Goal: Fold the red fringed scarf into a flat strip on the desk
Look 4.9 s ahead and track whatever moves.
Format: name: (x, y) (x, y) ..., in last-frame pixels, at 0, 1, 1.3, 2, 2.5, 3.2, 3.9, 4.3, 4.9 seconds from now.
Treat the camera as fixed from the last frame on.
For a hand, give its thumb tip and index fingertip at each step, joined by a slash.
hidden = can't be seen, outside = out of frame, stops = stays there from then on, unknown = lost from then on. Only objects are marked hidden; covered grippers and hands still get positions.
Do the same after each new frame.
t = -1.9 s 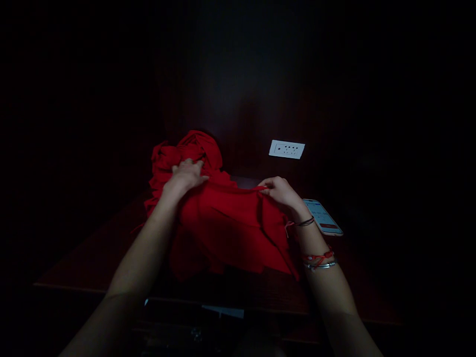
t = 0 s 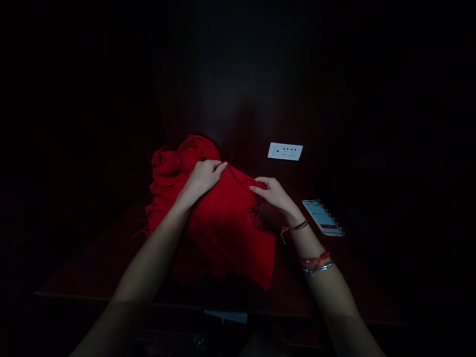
red fringed scarf: (223, 224) (220, 232) (225, 232) (227, 227) (230, 232) (227, 230) (224, 229) (220, 219) (225, 231)
left hand: (227, 165)/(223, 175) (207, 176)/(209, 170) (241, 186)/(243, 185) (227, 171)/(232, 173) (244, 197)/(248, 191) (243, 184)/(244, 183) (245, 187)/(246, 184) (214, 156)/(215, 159) (244, 182)/(245, 185)
right hand: (249, 188)/(249, 190) (247, 194)/(243, 191) (251, 192)/(253, 179) (253, 192)/(255, 187) (255, 197)/(255, 195) (255, 190)/(255, 183) (252, 181)/(250, 182) (244, 202)/(243, 202) (255, 190)/(250, 191)

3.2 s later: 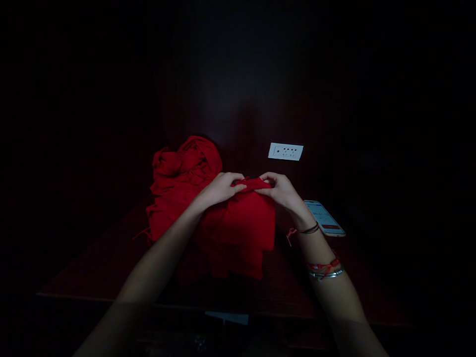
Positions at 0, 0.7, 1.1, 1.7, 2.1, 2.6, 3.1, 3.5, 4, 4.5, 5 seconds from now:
red fringed scarf: (228, 231) (225, 230) (221, 220) (226, 232) (224, 231) (209, 206) (220, 224) (216, 212) (217, 224) (225, 228) (220, 219)
left hand: (244, 185)/(245, 184) (246, 188)/(247, 184) (214, 157)/(216, 159) (245, 182)/(246, 186) (241, 174)/(241, 178) (167, 137)/(169, 139) (248, 186)/(245, 187) (199, 146)/(200, 151) (208, 156)/(206, 158) (240, 174)/(239, 180) (216, 157)/(213, 164)
right hand: (256, 191)/(256, 183) (253, 181)/(251, 182) (246, 202)/(244, 203) (256, 190)/(251, 191) (258, 187)/(252, 185) (263, 189)/(264, 192) (255, 190)/(257, 191) (257, 197)/(262, 200) (263, 188)/(261, 189) (253, 181)/(256, 174) (269, 183)/(264, 184)

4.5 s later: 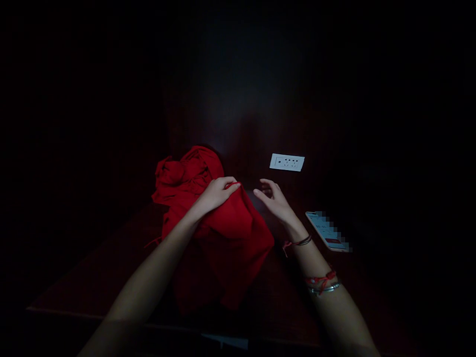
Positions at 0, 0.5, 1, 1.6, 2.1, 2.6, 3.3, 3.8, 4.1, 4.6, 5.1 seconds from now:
red fringed scarf: (225, 241) (219, 231) (225, 232) (228, 246) (223, 229) (231, 247) (215, 228) (219, 240) (205, 220) (218, 239) (220, 225)
left hand: (241, 185)/(240, 191) (217, 168)/(215, 175) (192, 168)/(190, 172) (238, 193)/(234, 199) (182, 158)/(181, 165) (248, 204)/(248, 205) (206, 170)/(203, 169) (244, 191)/(243, 196) (200, 160)/(198, 162) (237, 198)/(237, 182) (228, 173)/(227, 177)
right hand: (254, 193)/(257, 185) (270, 194)/(265, 195) (285, 199)/(279, 193) (242, 201)/(237, 199) (260, 203)/(261, 210) (260, 202)/(258, 210) (263, 202)/(262, 205) (258, 202)/(255, 201) (265, 202)/(259, 200) (257, 201)/(255, 204) (266, 197)/(262, 195)

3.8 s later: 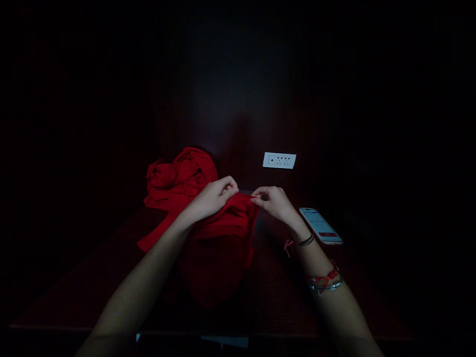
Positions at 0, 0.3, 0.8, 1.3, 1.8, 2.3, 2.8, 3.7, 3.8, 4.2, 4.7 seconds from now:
red fringed scarf: (216, 241) (201, 221) (215, 240) (216, 225) (214, 223) (211, 222) (210, 223) (217, 242) (216, 242) (222, 245) (231, 245)
left hand: (239, 190)/(237, 195) (192, 161)/(190, 163) (232, 197)/(232, 182) (222, 172)/(221, 176) (212, 168)/(212, 170) (193, 161)/(196, 164) (182, 164)/(185, 166) (225, 198)/(222, 204) (220, 200)/(218, 205) (218, 201)/(217, 204) (220, 205)/(221, 194)
right hand: (253, 200)/(250, 199) (260, 200)/(253, 199) (252, 200)/(250, 202) (260, 195)/(256, 193) (253, 193)/(252, 189) (262, 184)/(262, 189) (259, 215)/(260, 216) (261, 211)/(261, 214) (260, 218)/(264, 219) (276, 212)/(276, 214) (279, 214)/(274, 212)

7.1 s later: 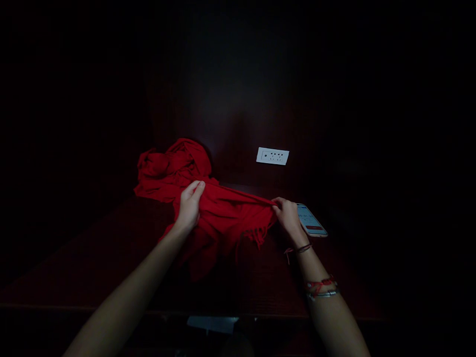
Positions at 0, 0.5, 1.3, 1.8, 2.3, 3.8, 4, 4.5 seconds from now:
red fringed scarf: (218, 223) (223, 232) (225, 225) (226, 221) (225, 227) (232, 225) (232, 229) (231, 228)
left hand: (205, 185)/(205, 190) (242, 211)/(249, 195) (261, 187)/(258, 197) (266, 196)/(264, 190) (272, 197)/(273, 198) (235, 176)/(236, 172) (258, 204)/(261, 187) (259, 189)/(262, 193)
right hand: (274, 206)/(269, 203) (272, 204)/(273, 209) (277, 198)/(277, 200) (285, 192)/(284, 196) (282, 191)/(281, 195) (270, 205)/(267, 202) (273, 200)/(269, 198) (263, 207)/(262, 208)

